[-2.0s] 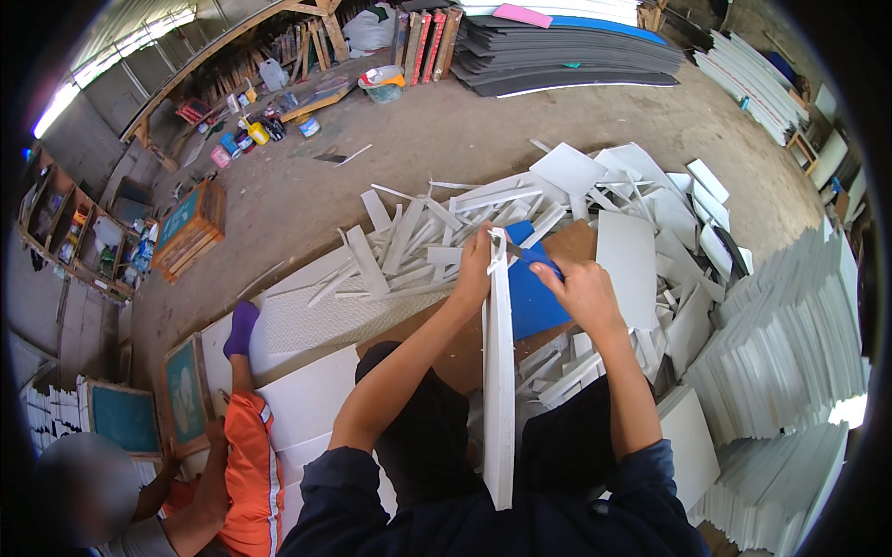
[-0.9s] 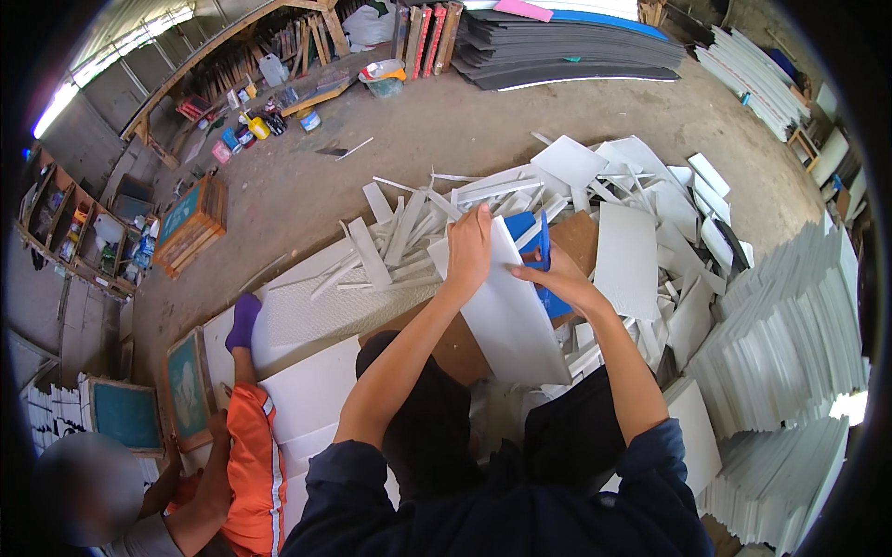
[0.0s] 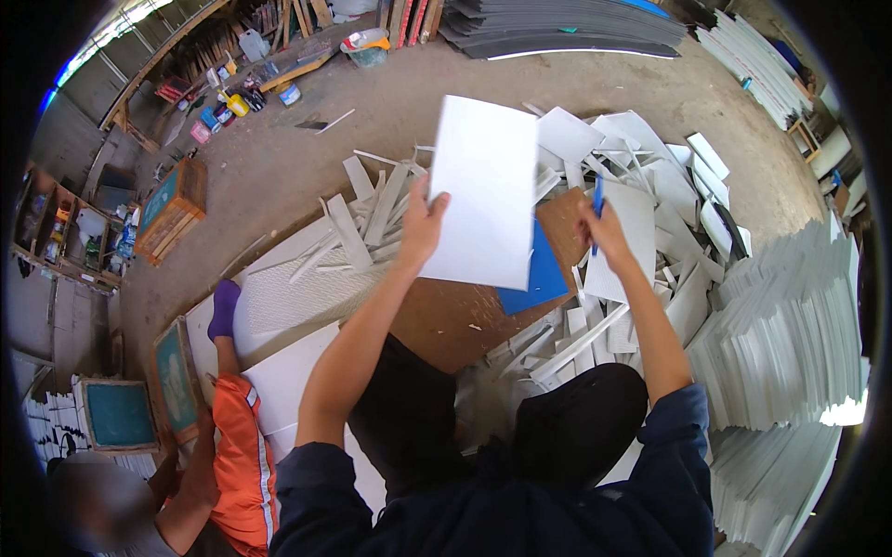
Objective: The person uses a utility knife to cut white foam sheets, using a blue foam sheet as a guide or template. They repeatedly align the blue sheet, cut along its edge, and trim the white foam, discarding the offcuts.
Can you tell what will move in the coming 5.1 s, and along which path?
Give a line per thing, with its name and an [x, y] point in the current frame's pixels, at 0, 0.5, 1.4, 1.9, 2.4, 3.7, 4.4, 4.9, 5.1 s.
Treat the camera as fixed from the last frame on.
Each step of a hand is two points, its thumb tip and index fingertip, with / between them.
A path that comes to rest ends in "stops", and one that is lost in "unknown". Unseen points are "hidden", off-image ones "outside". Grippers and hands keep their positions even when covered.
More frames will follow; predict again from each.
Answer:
blue utility knife: [598, 203] [564, 258] [521, 244] [521, 244] [521, 244] [521, 244] [571, 288] [592, 275] [635, 255]
blue foam template sheet: [541, 273] [541, 273] [541, 273] [541, 273] [541, 273] [541, 273] [514, 247] [536, 251] [576, 248]
white foam sheet: [481, 192] [487, 204] [674, 286] [696, 403] [682, 436] [689, 436] stops
left hand: [453, 196]/[433, 176] [456, 205]/[440, 194] [641, 240]/[627, 206] [656, 382]/[662, 350] [637, 416]/[653, 390] [475, 302]/[473, 288] [503, 290]/[493, 267] [519, 289]/[507, 263] [532, 274]/[523, 245]
right hand: [581, 210]/[585, 213] [568, 245]/[561, 246] [706, 344]/[712, 322] [689, 469]/[699, 468] [681, 484]/[690, 482] [567, 305]/[572, 293] [565, 292]/[577, 280] [571, 271]/[584, 273] [610, 261]/[629, 256]

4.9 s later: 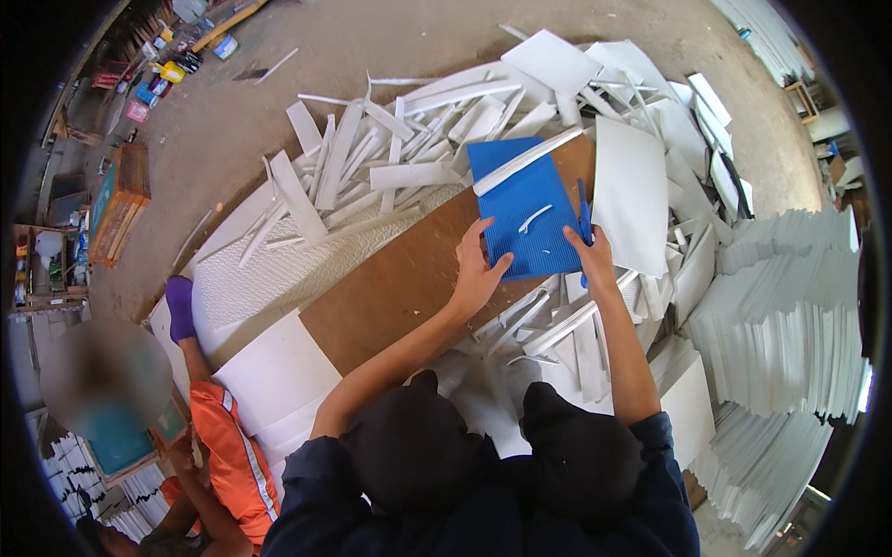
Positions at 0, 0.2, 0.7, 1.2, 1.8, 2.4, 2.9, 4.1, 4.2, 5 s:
blue utility knife: [585, 223] [640, 206] [747, 324] [722, 378] [739, 346] [605, 206] [598, 210] [589, 242] stops
blue foam template sheet: [525, 207] [577, 204] [737, 301] [712, 333] [720, 296] [508, 232] [473, 176] [478, 249] stops
white foam sheet: [630, 195] [630, 195] [630, 195] [628, 191] [511, 138] [482, 236] stops
left hand: [505, 253]/[487, 220] [522, 238]/[509, 200] [551, 262]/[548, 229] [600, 253]/[625, 233] [414, 153]/[408, 125] [414, 196]/[409, 180] [389, 196]/[390, 176] [416, 265]/[396, 237] stops
right hand: [567, 227]/[580, 226] [618, 221]/[638, 213] [737, 334]/[758, 330] [713, 377]/[729, 380] [730, 351]/[744, 342] [595, 232]/[594, 205] [601, 181]/[583, 193] [565, 257]/[570, 243] [570, 254]/[574, 242] [559, 248]/[573, 240]

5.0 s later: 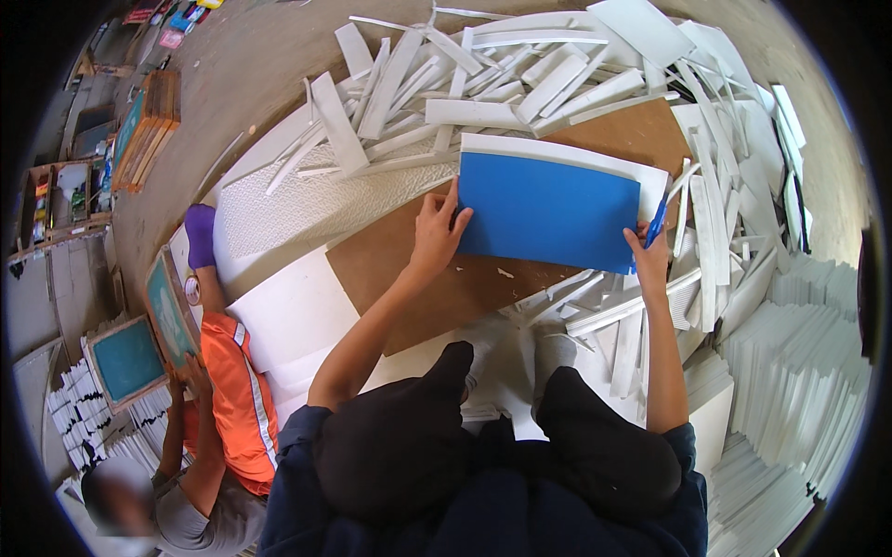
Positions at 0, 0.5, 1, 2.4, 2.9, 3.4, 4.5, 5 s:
blue utility knife: [655, 224] [664, 222] [671, 211] [670, 210] [668, 211] [664, 210] [655, 206] [655, 204]
left hand: [468, 212]/[456, 179] [458, 212]/[462, 177] [459, 208]/[466, 165] [465, 213]/[464, 171] [469, 220]/[465, 174] [468, 222]/[464, 174] [480, 240]/[472, 182] [491, 251]/[460, 175]
right hand: [625, 230]/[641, 225] [633, 234]/[648, 230] [640, 223]/[661, 206] [641, 224]/[657, 208] [640, 225]/[656, 209] [637, 223]/[650, 212] [627, 220]/[639, 216] [625, 219]/[638, 215]

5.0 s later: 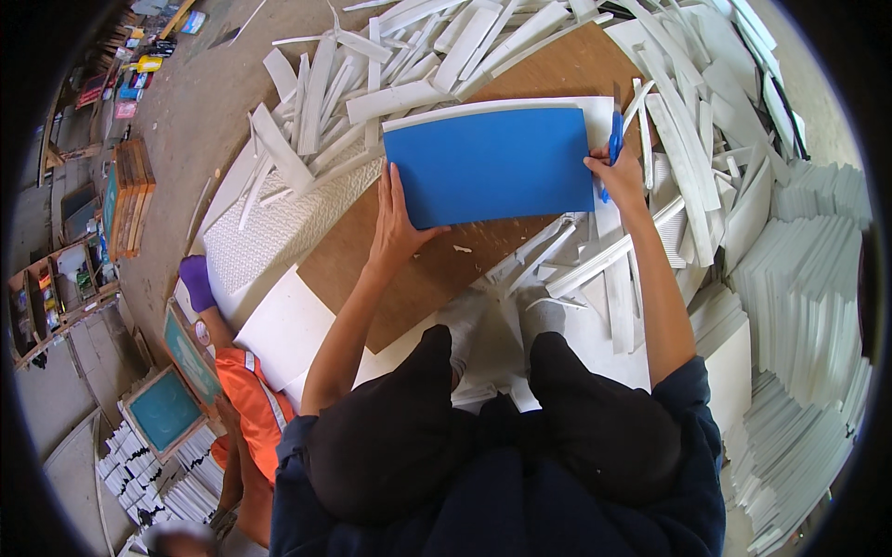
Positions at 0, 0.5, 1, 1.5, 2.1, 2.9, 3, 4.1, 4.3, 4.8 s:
blue utility knife: [616, 138] [612, 134] [648, 145] [607, 145] hidden [418, 252] [422, 252] [483, 293] [497, 293] [638, 129]
blue foam template sheet: [488, 167] [491, 164] [493, 164] [458, 183] stops
left hand: [448, 229]/[393, 163] [511, 220]/[497, 149] [574, 209]/[567, 145] [538, 215]/[526, 157] [381, 53]/outside [317, 205]/[330, 175] [302, 225]/[314, 190] [319, 198]/[364, 159] [343, 196]/[390, 151] [416, 51]/[415, 43]
right hand: [586, 161]/[601, 154] [583, 159]/[598, 152] [616, 153]/[630, 154] [585, 152]/[602, 154] [786, 326]/[816, 289] [438, 269]/[480, 304] [465, 248]/[501, 302] [492, 320]/[499, 313] [494, 321]/[504, 315] [621, 138]/[623, 136]

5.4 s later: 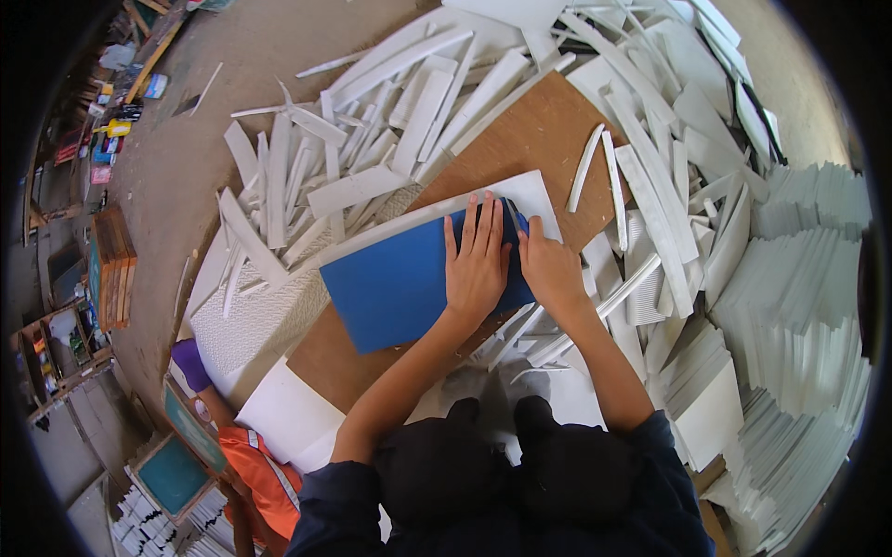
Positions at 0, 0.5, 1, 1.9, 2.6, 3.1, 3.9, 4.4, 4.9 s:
blue utility knife: [520, 223] [509, 216] [542, 308] [534, 290] [512, 216] [539, 310] [505, 200] [516, 201] [506, 208]
right hand: [523, 237]/[534, 229] [514, 225]/[524, 223] [539, 317]/[549, 305] [531, 294]/[540, 286] [514, 226]/[524, 221] [537, 324]/[544, 315] [503, 204]/[512, 201] [516, 218]/[527, 216] [512, 222]/[522, 219]

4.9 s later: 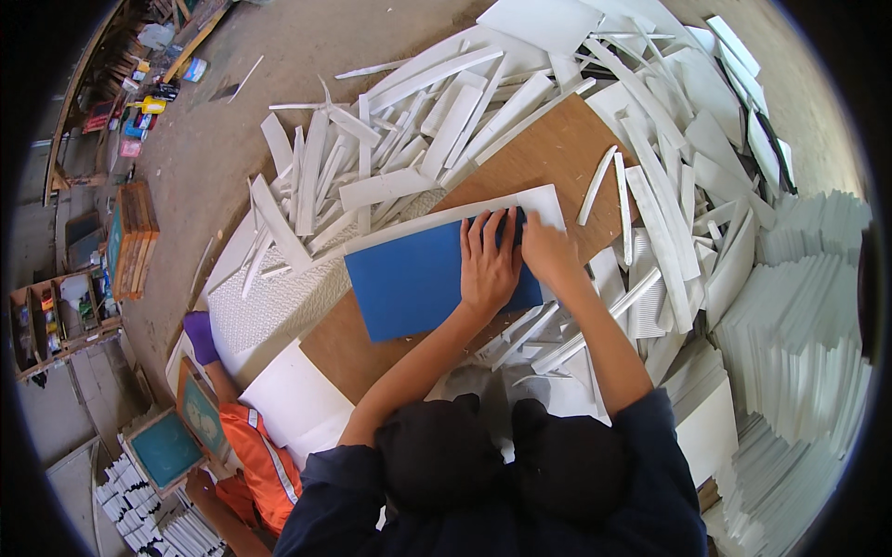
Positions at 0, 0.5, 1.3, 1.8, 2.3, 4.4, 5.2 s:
blue utility knife: [523, 219] [525, 209] [525, 211] [544, 294] [547, 263] [541, 312] [552, 264]
right hand: [527, 232]/[537, 230] [526, 216]/[537, 215] [522, 217]/[533, 218] [541, 300]/[549, 296] [544, 277]/[556, 267] [543, 328]/[548, 318] [551, 278]/[563, 268]

